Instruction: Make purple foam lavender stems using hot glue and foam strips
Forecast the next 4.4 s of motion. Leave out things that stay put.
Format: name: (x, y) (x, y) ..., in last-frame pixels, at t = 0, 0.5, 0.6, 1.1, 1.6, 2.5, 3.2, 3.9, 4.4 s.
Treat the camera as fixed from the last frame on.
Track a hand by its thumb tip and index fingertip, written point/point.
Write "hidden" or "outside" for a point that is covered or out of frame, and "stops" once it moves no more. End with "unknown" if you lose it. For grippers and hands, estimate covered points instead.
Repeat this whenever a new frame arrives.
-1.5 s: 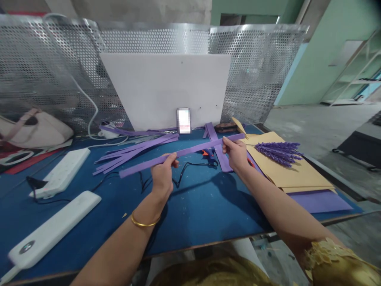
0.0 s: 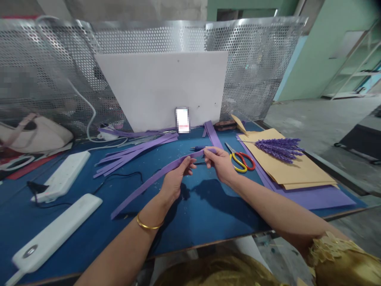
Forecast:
long purple foam strip: (164, 171) (186, 165) (195, 163) (169, 182) (168, 182) (168, 183) (197, 165) (204, 157) (245, 129)
left hand: (193, 157)/(195, 162) (189, 156)/(193, 159) (197, 161)/(198, 168) (200, 164)/(201, 171) (198, 165)/(199, 171) (199, 165)/(200, 172) (200, 165)/(201, 172) (201, 165)/(201, 172) (197, 162)/(197, 169)
right hand: (204, 150)/(204, 152) (211, 150)/(207, 150) (208, 150)/(206, 146) (203, 153)/(207, 159) (211, 142)/(216, 152) (208, 146)/(213, 154) (205, 149)/(211, 160) (200, 152)/(206, 162) (235, 124)/(238, 137)

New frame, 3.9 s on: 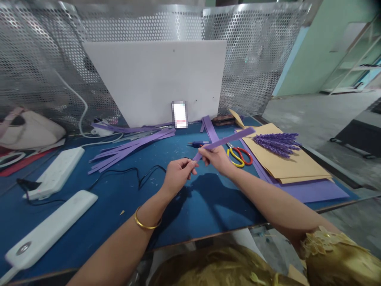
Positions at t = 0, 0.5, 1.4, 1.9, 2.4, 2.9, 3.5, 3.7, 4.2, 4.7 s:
long purple foam strip: (201, 153) (242, 124) (213, 138) (223, 131) (226, 129) (215, 138) (237, 123) (204, 156) (191, 182) (174, 208)
left hand: (197, 161)/(198, 167) (193, 158)/(194, 165) (187, 156)/(189, 160) (181, 150)/(180, 145) (173, 146)/(176, 158) (194, 159)/(193, 164) (196, 164)/(194, 172) (196, 160)/(202, 172) (202, 172)/(198, 181) (203, 165)/(199, 173)
right hand: (197, 148)/(203, 158) (232, 119)/(236, 132) (214, 131)/(218, 145) (215, 130)/(218, 144) (225, 123)/(227, 137) (201, 144)/(202, 151) (233, 120)/(231, 125) (206, 140)/(207, 146) (219, 129)/(221, 137) (197, 149)/(204, 156)

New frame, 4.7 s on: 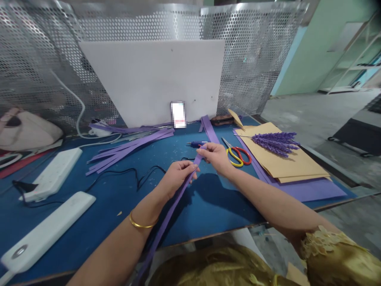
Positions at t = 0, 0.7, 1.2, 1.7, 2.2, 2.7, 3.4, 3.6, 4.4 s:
blue hot glue gun: (198, 145) (198, 145) (198, 145) (198, 145) (198, 145) (198, 145) (201, 148) (204, 123) (180, 162)
left hand: (201, 165)/(198, 172) (196, 159)/(201, 167) (197, 159)/(195, 164) (198, 161)/(194, 164) (200, 164)/(194, 167) (196, 158)/(193, 164) (184, 150)/(183, 157) (177, 148)/(177, 154) (170, 148)/(171, 153)
right hand: (196, 149)/(202, 156) (199, 149)/(200, 147) (197, 152)/(194, 147) (198, 155)/(194, 148) (194, 158)/(195, 156) (196, 147)/(195, 154) (205, 144)/(209, 147) (208, 138)/(211, 133) (186, 167)/(194, 163)

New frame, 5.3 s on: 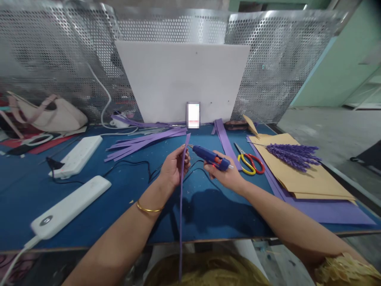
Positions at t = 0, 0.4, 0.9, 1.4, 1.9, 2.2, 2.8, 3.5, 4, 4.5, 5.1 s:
blue hot glue gun: (211, 158) (211, 157) (212, 156) (212, 156) (212, 156) (213, 156) (213, 156) (223, 147) (216, 149) stops
left hand: (186, 145)/(186, 150) (187, 146)/(186, 150) (189, 145)/(186, 151) (188, 145)/(186, 150) (189, 143)/(188, 149) (190, 144)/(188, 149) (188, 145)/(189, 147) (190, 147)/(193, 152) (203, 155)/(199, 154) (207, 159)/(205, 159) (207, 159)/(205, 160)
right hand: (202, 167)/(208, 165) (202, 165)/(207, 165) (202, 164)/(209, 163) (201, 165)/(209, 167) (201, 166)/(209, 167) (201, 165)/(210, 166) (202, 164)/(212, 164) (214, 144)/(215, 150) (211, 150)/(210, 152) (209, 151)/(212, 161) (206, 155)/(212, 164)

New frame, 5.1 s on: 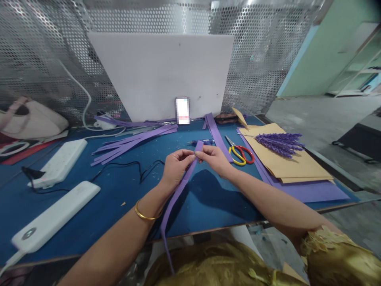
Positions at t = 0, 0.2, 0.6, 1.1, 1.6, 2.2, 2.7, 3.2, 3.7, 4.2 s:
long purple foam strip: (172, 201) (177, 199) (175, 194) (175, 197) (176, 196) (177, 194) (177, 197) (177, 197) (177, 200) (180, 199)
left hand: (197, 155)/(195, 155) (200, 156)/(198, 159) (198, 154)/(195, 159) (198, 155)/(196, 160) (197, 154)/(194, 159) (194, 152)/(191, 157) (199, 155)/(196, 159) (194, 152)/(191, 155) (198, 155)/(197, 160) (204, 159)/(201, 165)
right hand: (195, 150)/(202, 159) (197, 149)/(206, 158) (195, 149)/(203, 156) (198, 148)/(204, 152) (198, 143)/(204, 154) (206, 138)/(211, 148) (201, 150)/(207, 156) (209, 140)/(218, 150) (192, 155)/(204, 157) (203, 142)/(209, 150)

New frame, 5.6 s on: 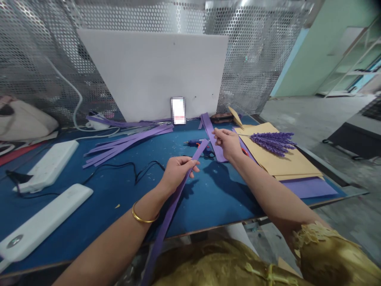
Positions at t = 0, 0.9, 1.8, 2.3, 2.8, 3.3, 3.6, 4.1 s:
long purple foam strip: (174, 204) (174, 207) (178, 207) (174, 205) (188, 174) (197, 160) (210, 140) (242, 125)
left hand: (199, 161)/(200, 165) (199, 162)/(200, 166) (199, 159)/(200, 165) (198, 158)/(198, 165) (200, 161)/(199, 167) (201, 163)/(200, 168) (199, 160)/(198, 166) (188, 150)/(186, 155)
right hand: (211, 129)/(212, 136) (202, 137)/(203, 143) (195, 146)/(198, 150) (212, 128)/(213, 135) (214, 126)/(212, 134) (197, 140)/(198, 152) (207, 131)/(205, 142) (221, 120)/(217, 131)

